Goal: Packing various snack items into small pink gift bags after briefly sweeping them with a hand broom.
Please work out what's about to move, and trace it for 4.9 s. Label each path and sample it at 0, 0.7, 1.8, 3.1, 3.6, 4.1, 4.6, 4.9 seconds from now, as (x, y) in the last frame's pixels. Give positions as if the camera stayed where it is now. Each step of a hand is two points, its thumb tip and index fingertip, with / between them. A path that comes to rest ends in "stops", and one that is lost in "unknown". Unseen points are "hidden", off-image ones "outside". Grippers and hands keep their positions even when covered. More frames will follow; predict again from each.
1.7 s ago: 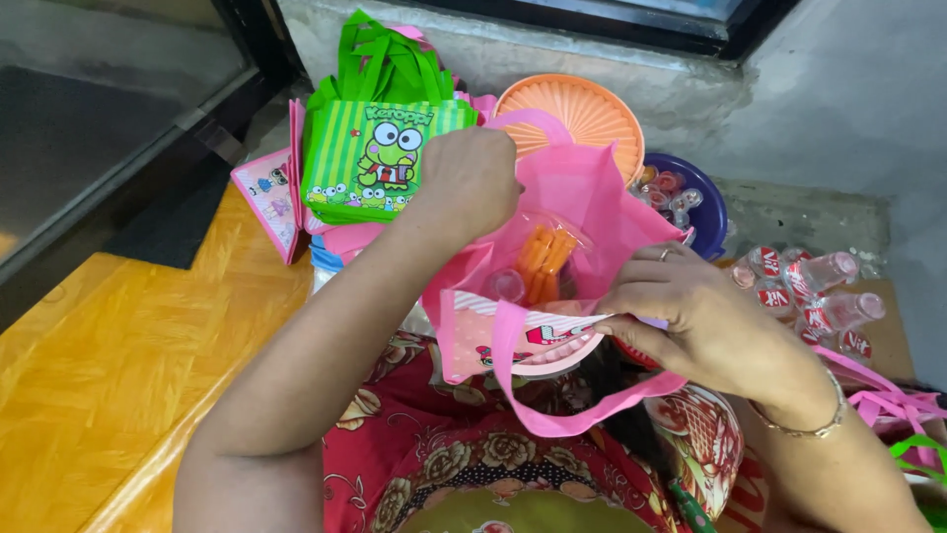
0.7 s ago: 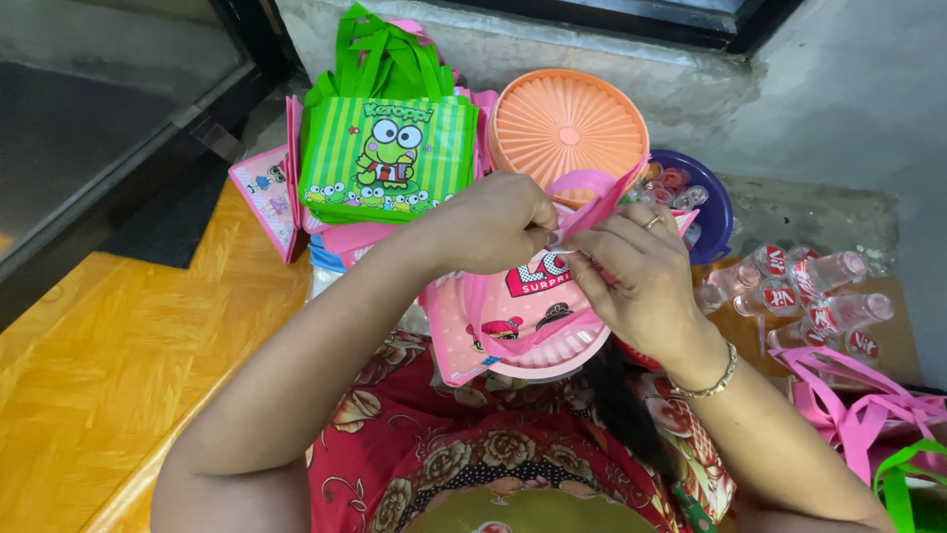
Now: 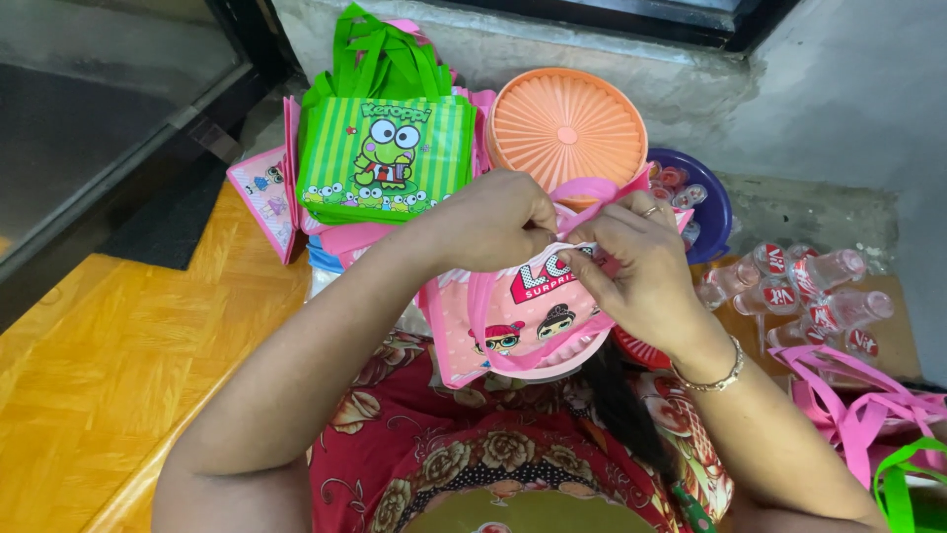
pink LOL Surprise gift bag: (533, 292) (530, 291) (540, 302) (543, 304) (552, 312) (549, 309) (553, 311) (568, 304)
left hand: (538, 236)/(521, 250) (543, 245)/(521, 258) (545, 261)/(541, 253) (538, 282)/(526, 270) (538, 291)/(527, 284) (533, 284)/(530, 278) (535, 287)/(530, 276) (573, 289)/(549, 256)
right hand: (564, 254)/(574, 245) (562, 252)/(568, 246) (566, 266)/(575, 260) (562, 275)/(568, 265) (570, 308)/(572, 281) (555, 288)/(565, 282) (565, 282)/(588, 271) (677, 230)/(662, 199)

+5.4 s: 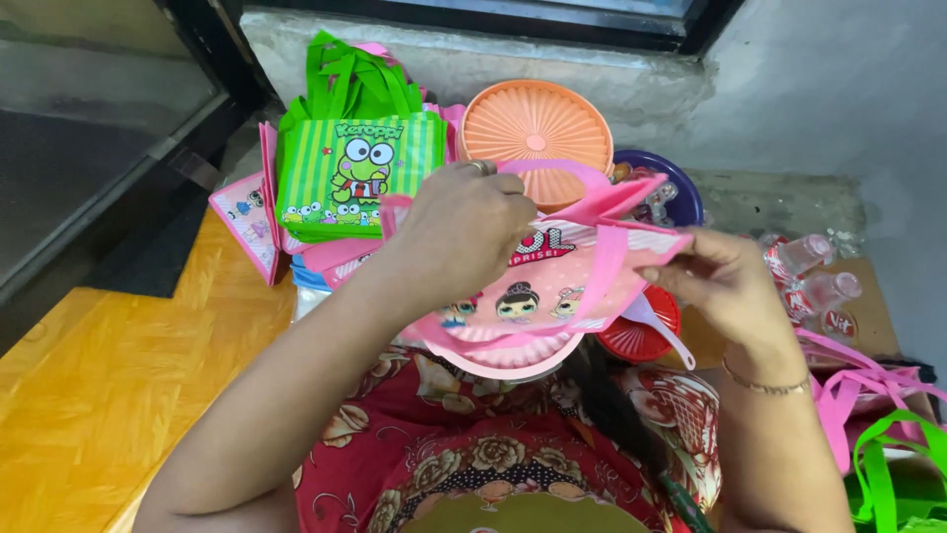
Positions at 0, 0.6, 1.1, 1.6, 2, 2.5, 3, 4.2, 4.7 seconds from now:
pink LOL Surprise gift bag: (536, 269) (536, 272) (519, 300) (501, 302) (502, 311) (508, 314) (513, 319) stops
left hand: (519, 230)/(516, 235) (527, 246)/(525, 240) (509, 272)/(510, 252) (374, 275)/(417, 215) (429, 259)/(424, 228) (449, 232)/(441, 215) (490, 207)/(483, 243) (503, 272)/(485, 280) (532, 277)/(512, 287)
right hand: (634, 278)/(640, 258) (612, 280)/(625, 260) (603, 298)/(612, 268) (576, 293)/(584, 267) (589, 282)/(586, 279) (581, 262)/(563, 252) (628, 244)/(603, 235) (654, 258)/(649, 287) (663, 313)/(663, 298)

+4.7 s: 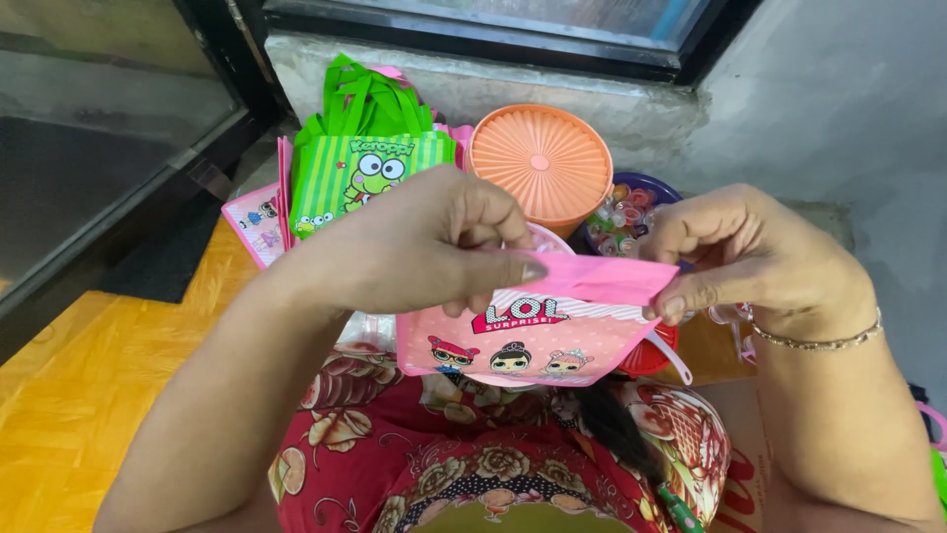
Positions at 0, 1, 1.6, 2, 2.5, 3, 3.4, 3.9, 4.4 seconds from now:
pink LOL Surprise gift bag: (524, 321) (526, 334) (529, 321) (528, 332) (521, 316) (520, 316) (523, 310) (505, 311) (499, 314)
left hand: (542, 273)/(524, 283) (575, 300)/(541, 308) (537, 280)/(478, 281) (569, 299)/(515, 301) (536, 261)/(479, 277) (460, 262)/(470, 237) (417, 318)/(414, 242) (432, 306)/(409, 272) (440, 286)/(443, 278)
right hand: (660, 312)/(659, 299) (602, 334)/(596, 349) (650, 311)/(623, 333) (616, 329)/(606, 308) (654, 272)/(683, 302) (674, 150)/(664, 188) (658, 142)/(646, 132) (480, 320)/(486, 267) (468, 301)/(463, 259)

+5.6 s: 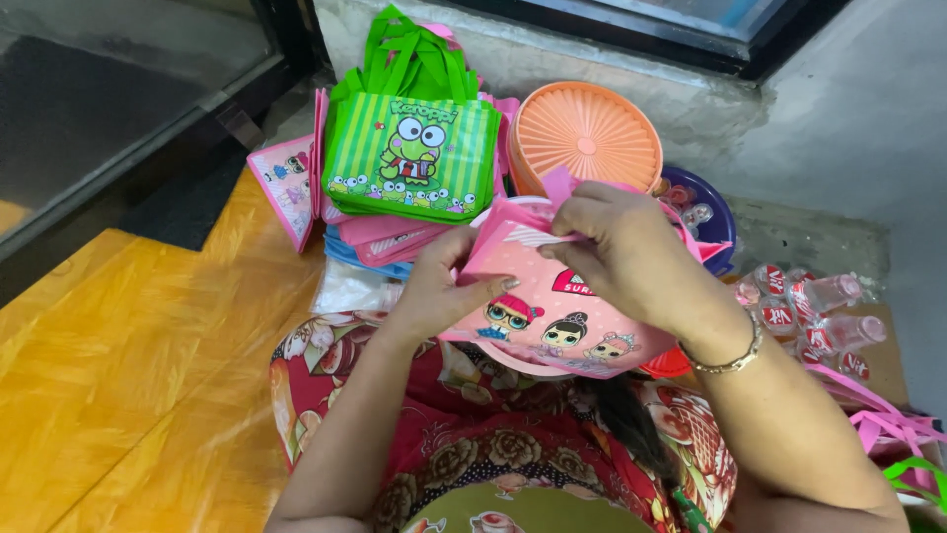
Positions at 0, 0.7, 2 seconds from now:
left hand: (517, 284)/(495, 227) (481, 306)/(465, 293) (491, 310)/(462, 222)
right hand: (548, 252)/(554, 244) (566, 225)/(569, 215) (561, 242)/(566, 235)

